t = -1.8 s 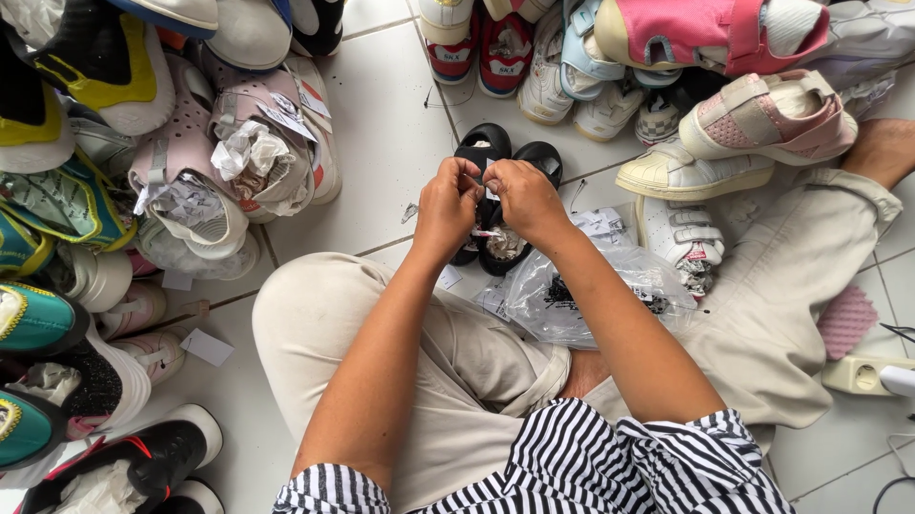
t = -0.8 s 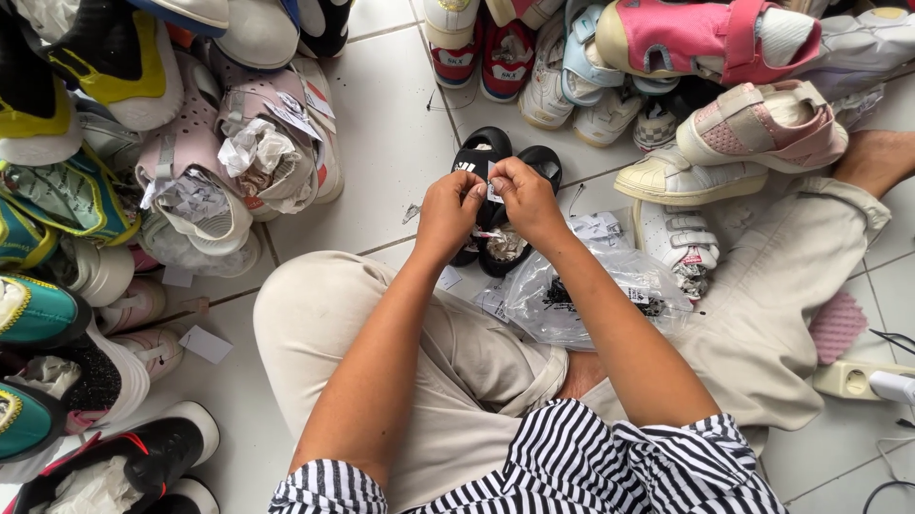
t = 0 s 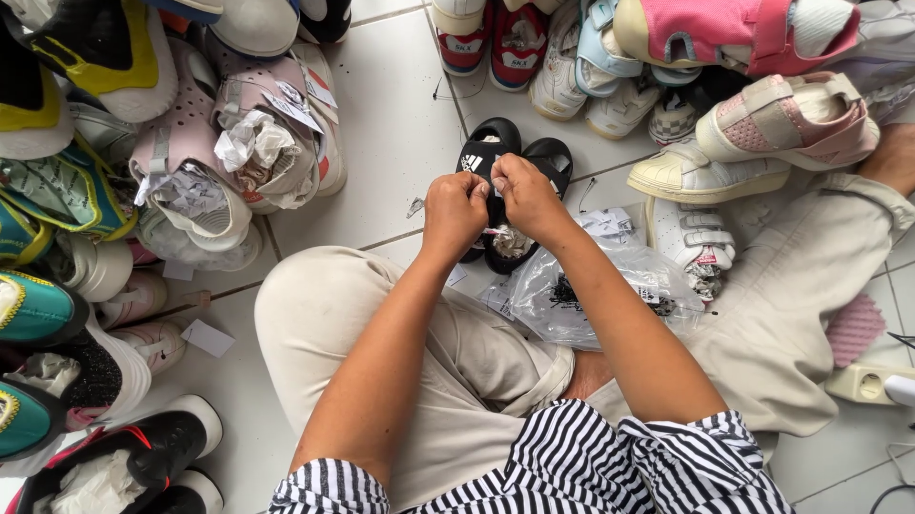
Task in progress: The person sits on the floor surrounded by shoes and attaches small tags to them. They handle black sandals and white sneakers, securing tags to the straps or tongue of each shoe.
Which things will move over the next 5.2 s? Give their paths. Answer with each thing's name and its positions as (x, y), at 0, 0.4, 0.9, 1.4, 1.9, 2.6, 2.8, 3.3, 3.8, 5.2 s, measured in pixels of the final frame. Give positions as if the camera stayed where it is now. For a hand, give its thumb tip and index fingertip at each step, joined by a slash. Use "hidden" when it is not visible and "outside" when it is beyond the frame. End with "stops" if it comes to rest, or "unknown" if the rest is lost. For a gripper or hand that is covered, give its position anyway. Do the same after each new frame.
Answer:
black Adidas sandal: (483, 174) (483, 172) (485, 178) (482, 177) (479, 171) (476, 172) (476, 170) (476, 170) (476, 170) (477, 156)
small white barcode tag: (496, 183) (494, 183) (511, 167) (511, 167) (511, 167) (511, 167) (511, 167) (511, 167) (511, 167) (516, 149)
clear plastic bag of black tag fasteners: (603, 296) (603, 296) (603, 296) (603, 296) (603, 296) (603, 296) (603, 296) (604, 290) (616, 305) (621, 322)
left hand: (482, 186)/(485, 194) (482, 186)/(485, 194) (482, 197)/(469, 187) (466, 216)/(451, 186) (473, 209)/(454, 187) (443, 196)/(436, 183) (443, 216)/(429, 198) (507, 306)/(491, 285) (504, 305)/(504, 296) (470, 218)/(450, 174)
right hand: (493, 177)/(495, 182) (490, 176)/(491, 182) (497, 213)/(498, 213) (496, 231)/(499, 228) (482, 203)/(493, 196) (448, 274)/(467, 260) (455, 274)/(462, 272) (630, 300)/(624, 291) (648, 294)/(657, 310) (523, 153)/(536, 131)

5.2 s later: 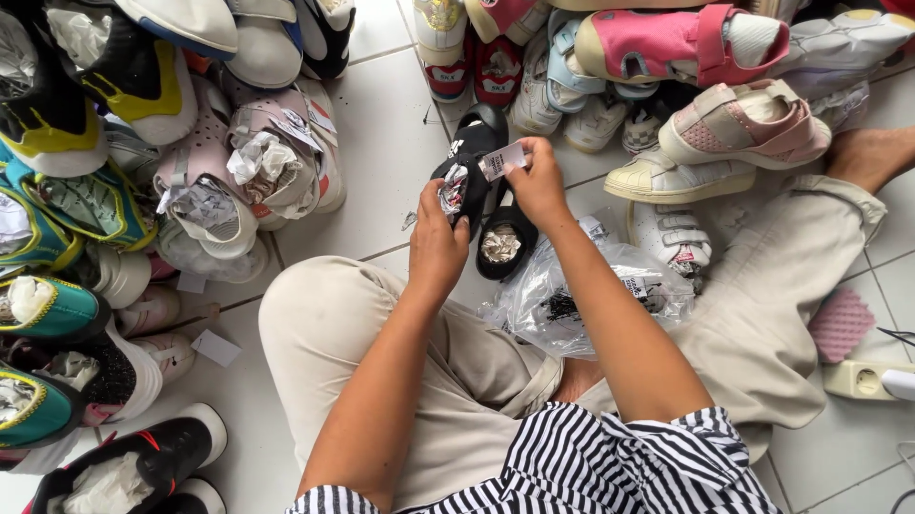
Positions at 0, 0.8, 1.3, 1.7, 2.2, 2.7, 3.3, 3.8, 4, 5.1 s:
black Adidas sandal: (466, 168) (447, 180) (405, 152) outside outside (90, 250) hidden hidden hidden hidden
black Adidas sandal: (506, 228) (513, 216) (462, 193) outside outside (109, 247) stops
small white barcode tag: (502, 161) (478, 185) (447, 170) hidden hidden hidden hidden hidden hidden hidden
pink knit slip-on shoe: (743, 126) (743, 126) (743, 126) (743, 126) (743, 126) (743, 126) (740, 149) (619, 178) (553, 187) (507, 190)
white velcro sneaker with magenta heel: hidden hidden hidden hidden outside outside outside outside outside (566, 180)
left hand: (461, 222)/(441, 183) (449, 222)/(426, 217) (406, 250)/(369, 210) (1, 336)/outside (3, 308)/outside (207, 229)/(102, 218) (686, 200)/(653, 162) (585, 224)/(559, 185) (517, 219)/(512, 188) (559, 245)/(545, 179)
right hand: (509, 165)/(519, 146) (501, 246)/(536, 216) (485, 225)/(488, 185) (147, 212)/(81, 155) (130, 263)/(103, 209) (489, 184)/(481, 184) (695, 196)/(732, 183) (642, 239)/(668, 210) (780, 18)/(811, 2) (587, 218)/(586, 217)

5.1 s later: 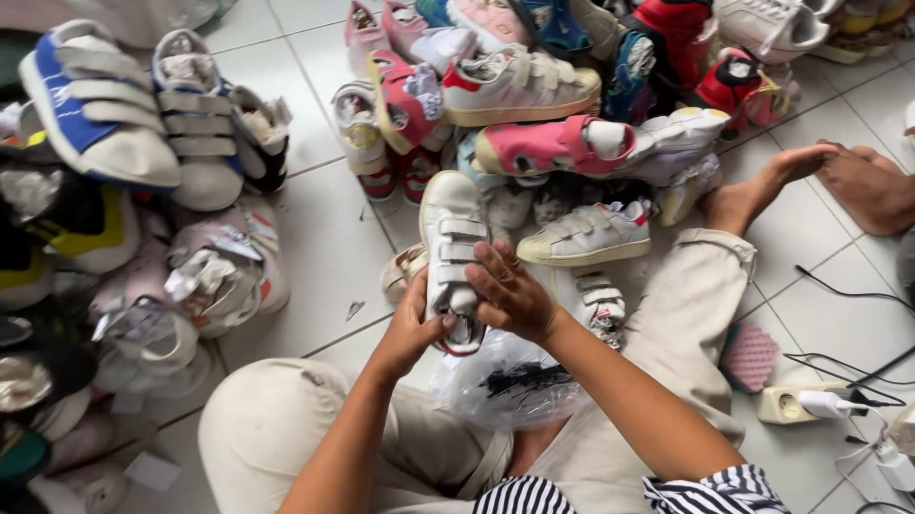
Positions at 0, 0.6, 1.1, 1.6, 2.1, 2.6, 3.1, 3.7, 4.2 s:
pink knit slip-on shoe: (406, 271) (446, 265) (439, 254) (655, 32) (633, 91) stops
white velcro sneaker with magenta heel: (455, 257) (358, 233) (321, 242) (433, 263) (453, 249) (454, 255) (457, 263) stops
cream shell-toe sneaker with red heel: (586, 236) (586, 236) (586, 236) (586, 236) (586, 236) (568, 264) (570, 263) (412, 248) (408, 267)
left hand: (454, 314)/(442, 257) (381, 295)/(350, 242) (350, 296)/(323, 249) (434, 307)/(439, 272) (467, 286)/(447, 264) (456, 295)/(437, 271) (499, 319)/(488, 282) (425, 292)/(403, 272) (429, 294)/(399, 274)
right hand: (479, 286)/(476, 287) (449, 296)/(443, 238) (459, 290)/(469, 240) (623, 85)/(710, 31) (651, 211)/(654, 213) (590, 298)/(620, 255) (566, 335)/(630, 305) (621, 307)/(622, 287) (601, 303)/(601, 293)

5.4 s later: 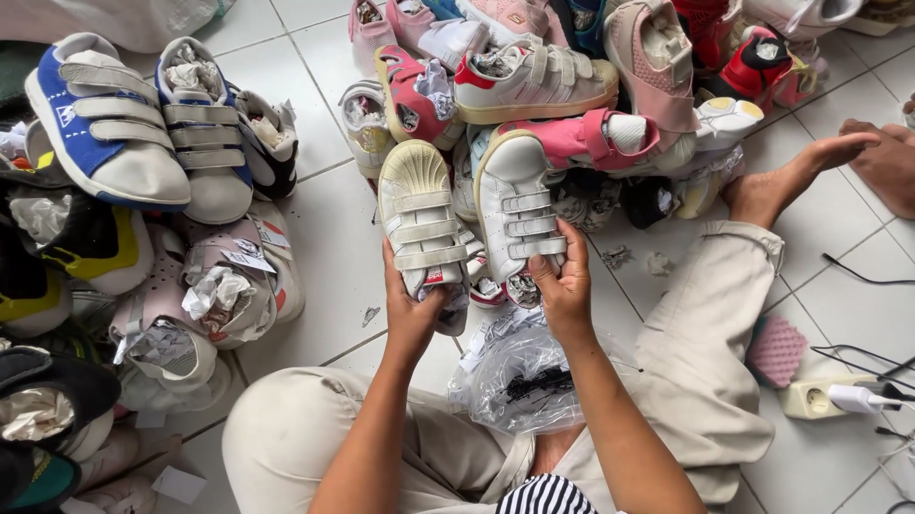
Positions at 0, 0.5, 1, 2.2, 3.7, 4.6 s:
white velcro sneaker with magenta heel: (518, 211) (513, 226) (431, 266) (445, 287) (428, 281) hidden
cream shell-toe sneaker with red heel: (423, 226) (399, 257) (378, 260) (385, 280) stops
cream shell-toe sneaker with red heel: (535, 83) (535, 83) (535, 83) (535, 83) (476, 238) (431, 266)
left hand: (452, 288)/(385, 237) (427, 286)/(367, 259) (395, 271)/(381, 267) (427, 298)/(423, 278) (384, 264)/(408, 262) (402, 275)/(422, 281)
right hand: (531, 258)/(555, 222) (538, 250)/(555, 226) (444, 287)/(459, 261) (526, 296)/(524, 296) (465, 314)/(468, 313) (460, 352)/(481, 317)

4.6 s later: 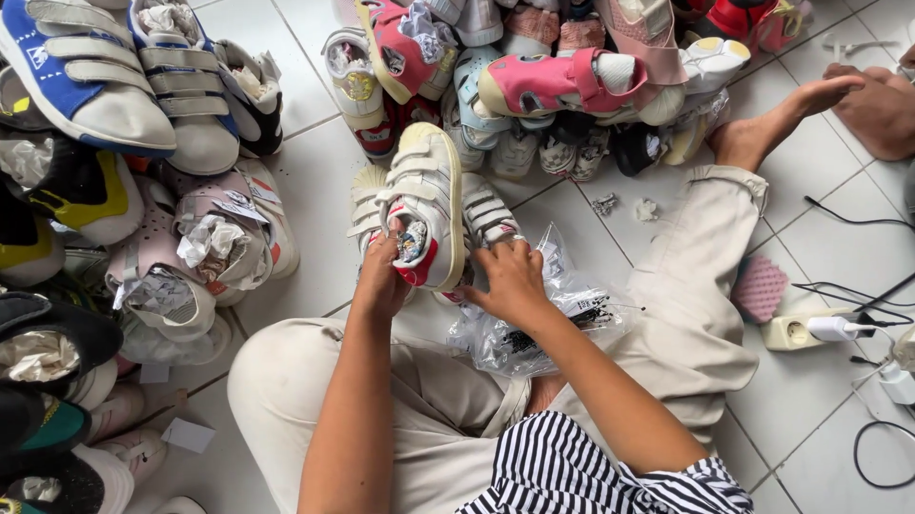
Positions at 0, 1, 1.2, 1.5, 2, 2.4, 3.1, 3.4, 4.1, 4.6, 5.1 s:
clear plastic bag of black tag fasteners: (550, 328) (550, 328) (550, 328) (550, 328) (550, 328) (550, 328) (550, 328) (550, 328) (573, 317) (681, 394) (805, 419)
white velcro sneaker with magenta heel: (489, 221) (522, 185) (575, 162) outside hidden hidden hidden hidden outside stops
white velcro sneaker with magenta heel: hidden (479, 219) (543, 218) (559, 49) (493, 33) (505, 66) stops
cream shell-toe sneaker with red heel: (370, 214) (370, 214) (370, 214) (370, 214) (370, 214) (384, 226) (419, 231) (413, 247) stops
cream shell-toe sneaker with red heel: (425, 207) (381, 184) (395, 193) (464, 227) (467, 218) (464, 214) (476, 226) (467, 235) stops
left hand: (396, 217)/(417, 223) (373, 216)/(370, 201) (384, 222)/(384, 212) (448, 244)/(451, 238) (462, 247)/(448, 238) (407, 230)/(343, 239) (432, 239)/(381, 237) (484, 273)/(455, 237) (514, 255)/(522, 243) (558, 264)/(572, 249) (656, 295)/(668, 269)
right hand: (457, 292)/(477, 260) (511, 274)/(523, 229) (586, 279)/(593, 222) (596, 133)/(612, 74) (557, 75)/(560, 30) (467, 250)/(483, 223) (492, 240)/(493, 229) (621, 286)/(620, 264) (659, 297)/(700, 254) (841, 282)/outside outside

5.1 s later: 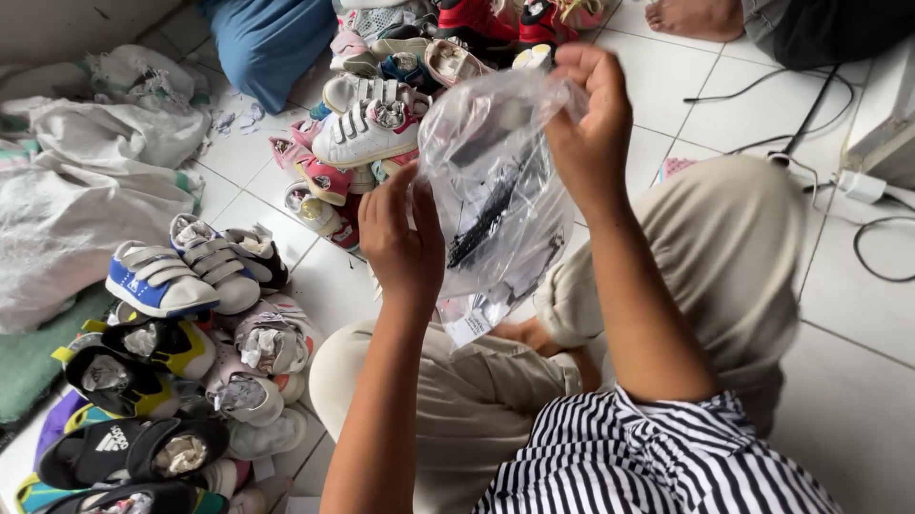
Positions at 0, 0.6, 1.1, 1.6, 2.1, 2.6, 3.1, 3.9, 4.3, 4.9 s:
clear plastic bag of black tag fasteners: (493, 193) (514, 241) (501, 260) (501, 255) (504, 259) (503, 259) (505, 260) (502, 252) (505, 252) (497, 243)
left hand: (418, 184)/(415, 170) (474, 221)/(471, 213) (466, 251)/(471, 244) (466, 273)/(462, 253) (470, 276)/(459, 254) (472, 279)/(464, 258) (475, 280)/(466, 259) (487, 262)/(475, 244) (489, 261)/(483, 263) (489, 274)/(488, 275)
right hand: (543, 95)/(559, 60) (544, 218)/(541, 198) (518, 249)/(509, 255) (524, 273)/(496, 240) (516, 258)/(509, 264) (508, 249)/(502, 258) (507, 251)/(501, 258) (496, 251)/(495, 249) (491, 256)/(492, 257) (492, 209)/(490, 209)

